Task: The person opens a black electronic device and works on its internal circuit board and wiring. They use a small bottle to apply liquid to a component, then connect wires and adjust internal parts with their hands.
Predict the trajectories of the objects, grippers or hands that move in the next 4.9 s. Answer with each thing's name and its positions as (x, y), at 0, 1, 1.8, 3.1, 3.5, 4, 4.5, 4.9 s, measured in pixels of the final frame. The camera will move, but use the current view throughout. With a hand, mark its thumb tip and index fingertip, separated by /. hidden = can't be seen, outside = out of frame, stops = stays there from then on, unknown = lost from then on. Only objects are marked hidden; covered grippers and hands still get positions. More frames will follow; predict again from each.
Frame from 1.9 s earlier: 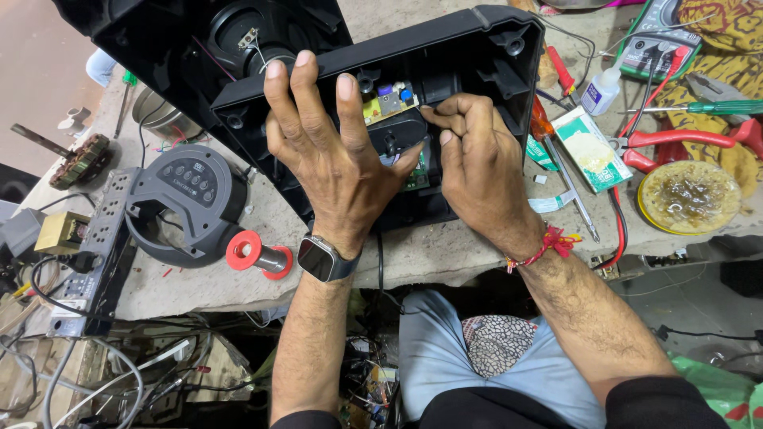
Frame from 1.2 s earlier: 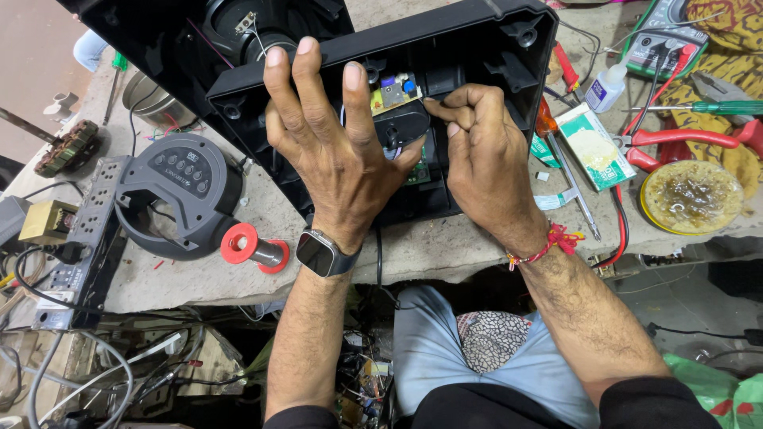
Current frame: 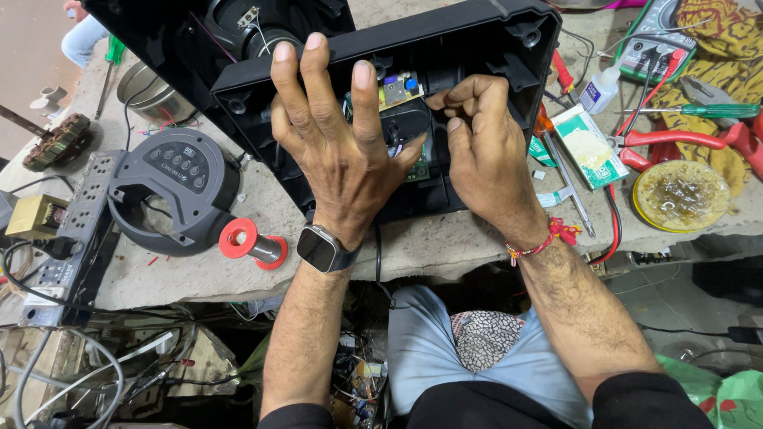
black plastic speaker casing half: (396, 112) (395, 113) (394, 111) (401, 112) (420, 103) (431, 88) (456, 79) (410, 92)
yellow power circuit board: (399, 91) (397, 89) hidden (381, 90) stops
left hand: (413, 131)/(359, 85) (415, 127)/(357, 77) (409, 120)/(353, 77) (322, 129)/(286, 52) (347, 201)/(324, 163) (387, 189)/(348, 147) (403, 185)/(356, 140) (398, 177)/(343, 131)
right hand: (456, 116)/(458, 93) (459, 107)/(464, 84) (413, 95)/(382, 80) outside (480, 3)/outside outside outside (470, 32)/outside

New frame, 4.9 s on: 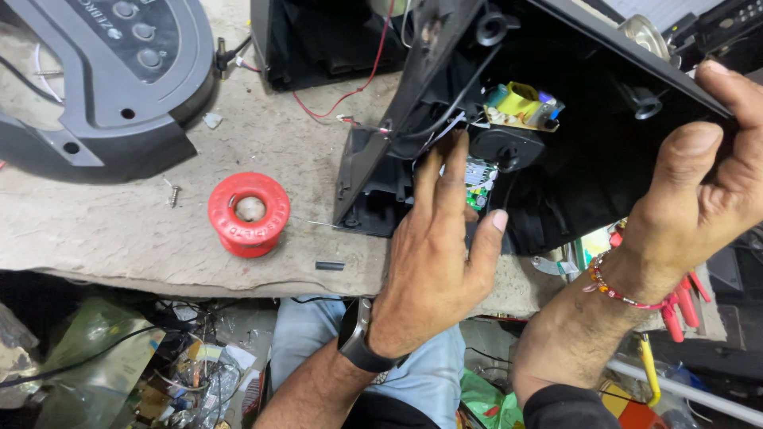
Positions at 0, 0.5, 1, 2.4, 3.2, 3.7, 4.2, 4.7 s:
black plastic speaker casing half: (531, 125) (530, 153) (545, 160) (543, 161) (571, 168) (593, 167) (578, 156) (604, 166)
yellow power circuit board: (523, 107) (523, 107) (523, 107) (523, 107) (523, 107) (523, 107) (498, 114) (505, 121)
left hand: (498, 217)/(453, 128) (468, 161)/(457, 134) (450, 150)/(444, 128) (475, 163)/(450, 140) (552, 19)/outside (527, 44)/(502, 20) (528, 109)/(504, 63) (524, 127)/(509, 74)
right hand: (691, 132)/(709, 90) (674, 133)/(684, 85) (688, 136)/(682, 99) (683, 145)/(695, 98) (727, 136)/(689, 98) (665, 163)/(669, 142) (501, 110)/(526, 91) (544, 106)/(544, 92)

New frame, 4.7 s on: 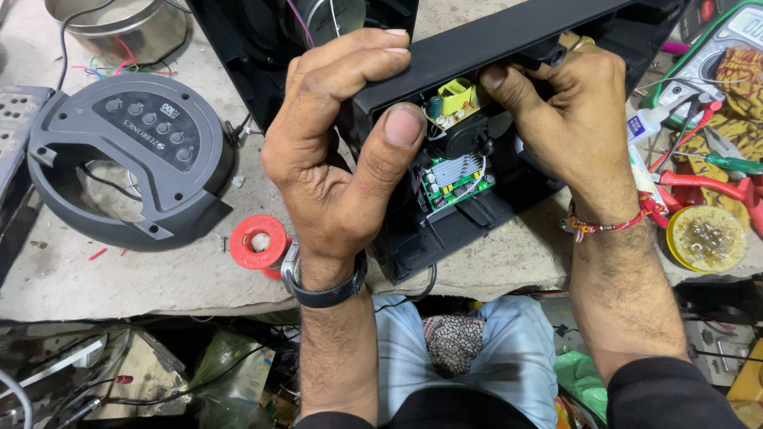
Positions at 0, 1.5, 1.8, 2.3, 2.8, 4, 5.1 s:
black plastic speaker casing half: (507, 125) (521, 230) (506, 232) (491, 216) (501, 239) (495, 236) (485, 228)
yellow power circuit board: (457, 102) (473, 230) (473, 230) (473, 230) (467, 268) hidden hidden
red solder wire spool: (261, 245) (261, 245) (261, 245) (242, 235) stops
left hand: (416, 118)/(393, 80) (491, 374)/(405, 307) outside/(429, 382) (273, 258)/(184, 227) (446, 259)/(471, 240) (455, 225)/(464, 220) (479, 238)/(471, 230)
right hand: (490, 75)/(487, 62) (552, 344)/(567, 304) (616, 329)/(609, 294) (601, 300)/(593, 282) (632, 343)/(641, 279) (629, 316)/(640, 267) (518, 246)/(545, 172)

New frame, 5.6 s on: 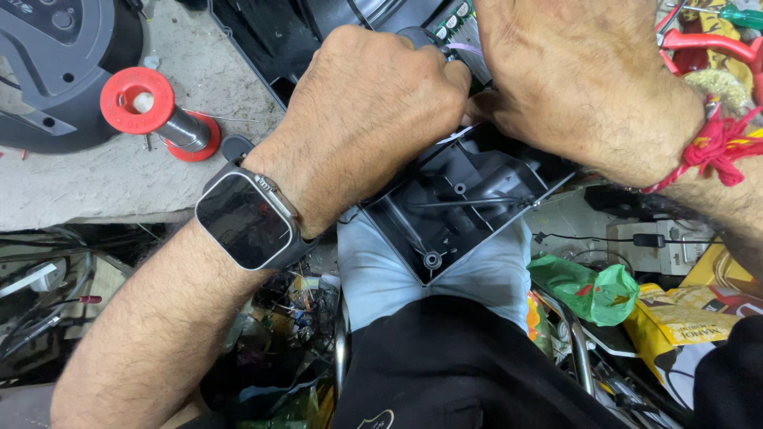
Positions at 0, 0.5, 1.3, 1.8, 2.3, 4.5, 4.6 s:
black plastic speaker casing half: (441, 89) (442, 91) (447, 88) (448, 91) (453, 79) (435, 75) (437, 74)
yellow power circuit board: hidden hidden hidden hidden (384, 82) (377, 100) (377, 100)
left hand: (458, 106)/(428, 93) (428, 103)/(433, 86) (434, 112)/(442, 87) (444, 108)/(444, 84) (433, 151)/(431, 148) (427, 150)/(422, 133) (426, 153)/(424, 133)

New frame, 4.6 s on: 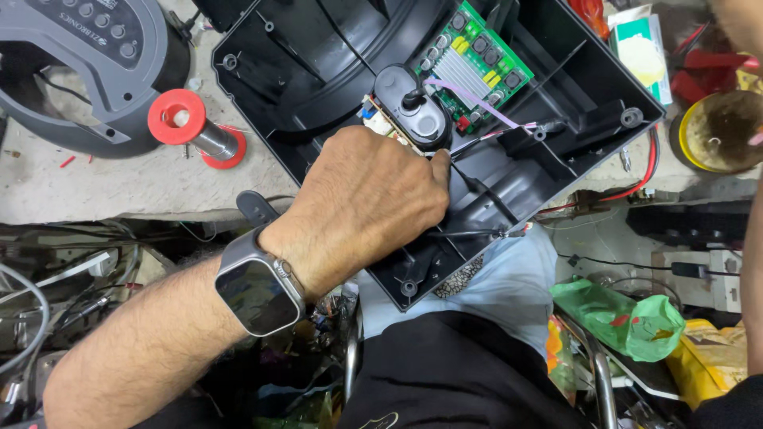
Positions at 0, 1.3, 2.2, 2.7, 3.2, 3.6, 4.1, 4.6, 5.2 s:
black plastic speaker casing half: (435, 101) (415, 121) (415, 118) (433, 104) (434, 106) (434, 106) (432, 107) (436, 109) (441, 108)
small white glue bottle: hidden hidden (493, 103) (552, 79) (622, 50) (689, 23) stops
yellow power circuit board: (385, 123) (399, 138) (398, 139) (408, 136) (393, 131) (387, 127) (392, 130) (393, 134) (389, 119)
left hand: (423, 175)/(423, 156) (413, 186)/(417, 171) (400, 183)/(445, 157) (400, 187)/(452, 148) (404, 184)/(447, 147) (408, 182)/(412, 163) (410, 183)/(423, 159) (400, 183)/(446, 148) (421, 177)/(438, 147)
right hand: (583, 65)/(578, 14) (539, 112)/(552, 99) (549, 124)/(555, 93) (626, 142)/(645, 96) unknown

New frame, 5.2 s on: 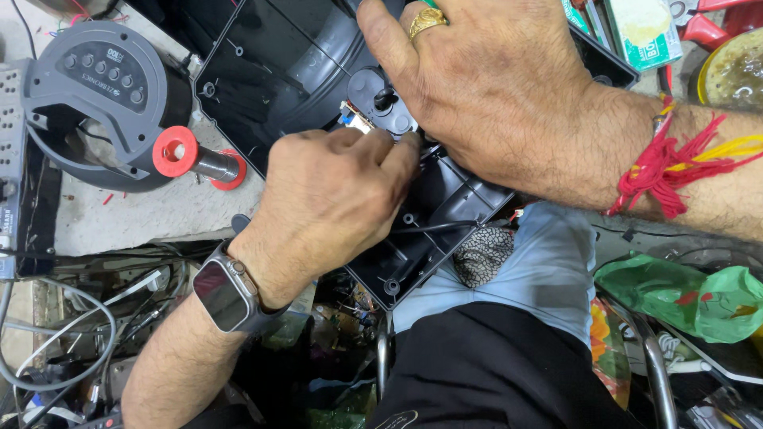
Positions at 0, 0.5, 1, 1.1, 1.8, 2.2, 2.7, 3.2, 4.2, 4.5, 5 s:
yellow power circuit board: (354, 120) (382, 145) hidden hidden hidden hidden hidden hidden hidden hidden hidden
left hand: (396, 172)/(408, 139) (398, 156)/(354, 124) (388, 148)/(350, 118) (385, 146)/(351, 116) (398, 148)/(355, 122) (427, 149)/(363, 116) (425, 141)/(374, 128) (401, 129)/(377, 132) (366, 165)/(365, 156) (379, 147)/(377, 140) (385, 157)/(382, 141)
right hand: (440, 75)/outside (454, 67)/outside unknown

